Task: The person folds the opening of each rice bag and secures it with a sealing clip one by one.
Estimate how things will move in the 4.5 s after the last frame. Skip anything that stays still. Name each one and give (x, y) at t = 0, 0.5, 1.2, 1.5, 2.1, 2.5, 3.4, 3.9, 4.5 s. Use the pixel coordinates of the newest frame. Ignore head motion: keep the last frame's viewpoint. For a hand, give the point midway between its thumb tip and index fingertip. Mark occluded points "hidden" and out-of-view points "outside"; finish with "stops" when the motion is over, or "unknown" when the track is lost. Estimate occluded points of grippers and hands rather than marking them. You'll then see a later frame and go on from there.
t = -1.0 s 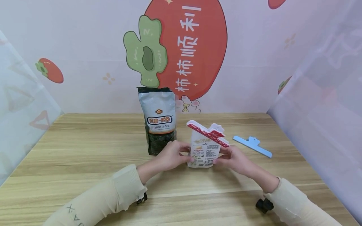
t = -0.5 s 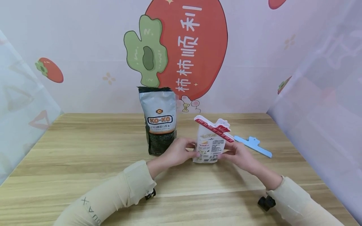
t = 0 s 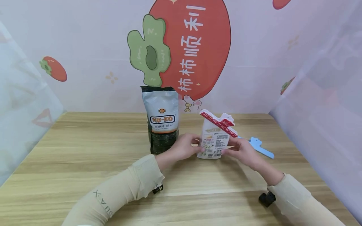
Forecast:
small white rice bag with red clip: (215, 137) (215, 133) stops
left hand: (205, 145) (205, 140) (205, 136) (206, 138) (203, 147) (194, 160) (140, 149) (137, 138) (145, 133)
right hand: (221, 146) (221, 141) (221, 137) (222, 139) (225, 140) (227, 146) (216, 150) (199, 148) (182, 138)

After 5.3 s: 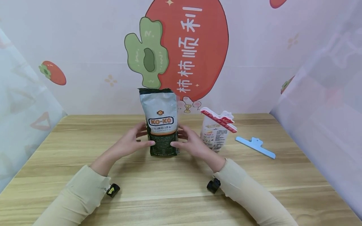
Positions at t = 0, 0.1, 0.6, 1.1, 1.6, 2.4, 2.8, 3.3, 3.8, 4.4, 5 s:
KO-KO rice bag: (161, 122) (161, 122) (161, 124) (162, 130) (167, 140) (173, 157) stops
left hand: (152, 131) (153, 133) (154, 135) (155, 142) (158, 152) (164, 168) (166, 171) (159, 148) (168, 124) (176, 126) (177, 126)
right hand: (173, 133) (172, 133) (173, 134) (175, 140) (179, 151) (187, 169) (189, 170) (192, 146) (191, 126) (187, 129) (187, 132)

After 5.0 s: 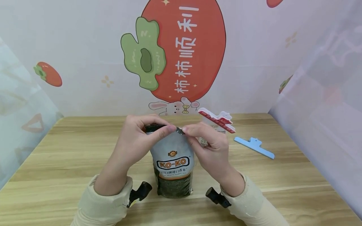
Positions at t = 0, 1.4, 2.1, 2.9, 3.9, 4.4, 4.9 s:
left hand: (174, 129) (175, 128) (174, 130) (174, 131) (180, 133) (180, 136) (177, 137)
right hand: (184, 134) (185, 137) (188, 139) (186, 136) (183, 139) (181, 139) (180, 141)

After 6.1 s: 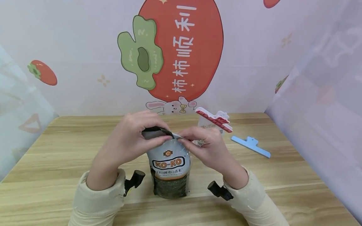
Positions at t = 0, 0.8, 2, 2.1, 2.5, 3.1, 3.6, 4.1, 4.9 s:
right hand: (178, 142) (179, 140) (203, 123) (207, 122) (223, 119) (249, 111) (255, 116) (254, 123) (251, 135)

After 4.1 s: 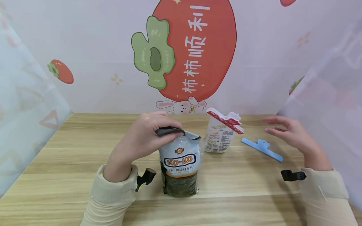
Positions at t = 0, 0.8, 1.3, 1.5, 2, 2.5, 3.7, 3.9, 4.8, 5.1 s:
blue sealing clip: (262, 148) (262, 148) (262, 148) (263, 149) (262, 149) (263, 149) (271, 143) hidden (233, 137) (224, 139)
right hand: (266, 126) (262, 137) (261, 142) (261, 143) (262, 145) (263, 144) (283, 135) (281, 135) (243, 131) (231, 135)

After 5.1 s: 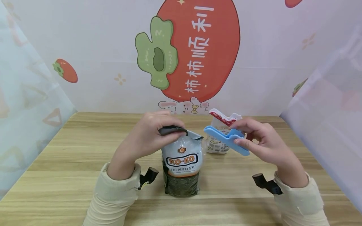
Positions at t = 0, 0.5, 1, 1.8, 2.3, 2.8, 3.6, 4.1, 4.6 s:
blue sealing clip: (228, 139) (225, 141) (220, 141) (214, 143) (211, 142) (209, 142) (203, 140) (198, 138) (194, 136)
left hand: (184, 135) (184, 135) (184, 135) (184, 136) (184, 136) (177, 136) (176, 138) stops
right hand: (234, 136) (230, 138) (226, 140) (217, 140) (215, 140) (214, 140) (209, 138) (205, 136) (201, 134)

